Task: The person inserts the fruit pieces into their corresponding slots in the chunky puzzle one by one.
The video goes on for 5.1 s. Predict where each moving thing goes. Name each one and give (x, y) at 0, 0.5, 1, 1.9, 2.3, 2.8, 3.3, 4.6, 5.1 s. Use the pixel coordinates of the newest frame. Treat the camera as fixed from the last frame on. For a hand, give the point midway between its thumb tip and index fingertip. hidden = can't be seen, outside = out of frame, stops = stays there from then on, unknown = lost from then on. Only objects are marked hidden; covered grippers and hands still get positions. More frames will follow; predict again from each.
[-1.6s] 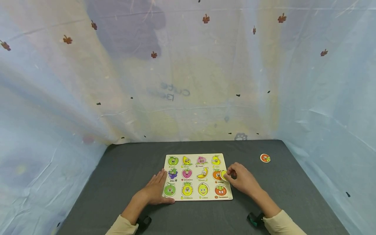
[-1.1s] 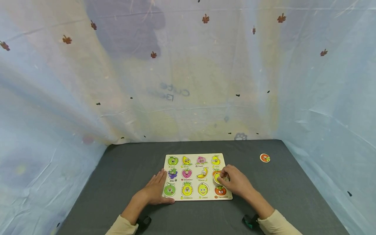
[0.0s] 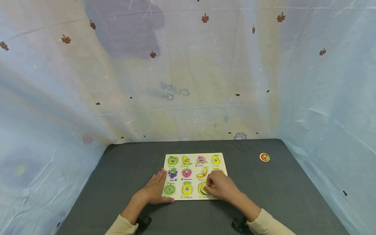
right hand: (205, 188) (203, 189) (202, 189) (203, 190) (206, 190) (212, 187) (223, 180) (248, 164) (256, 160)

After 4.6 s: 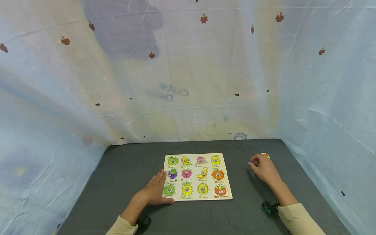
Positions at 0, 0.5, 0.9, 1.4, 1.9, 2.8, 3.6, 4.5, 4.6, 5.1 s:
orange-red persimmon puzzle piece: (265, 156) (265, 156) (265, 156) (264, 157) (264, 157) (265, 158) (262, 157) (244, 159) (242, 159) (233, 165)
right hand: (248, 164) (256, 160) (260, 158) (265, 158) (264, 158) (266, 158) (262, 159) (244, 161) (243, 162) (233, 168)

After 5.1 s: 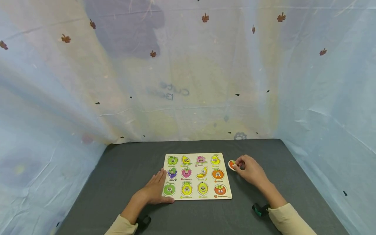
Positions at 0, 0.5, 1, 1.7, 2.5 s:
orange-red persimmon puzzle piece: (233, 165) (228, 172) (223, 181) (220, 189) (220, 189)
right hand: (233, 168) (227, 175) (223, 183) (220, 190) (219, 191)

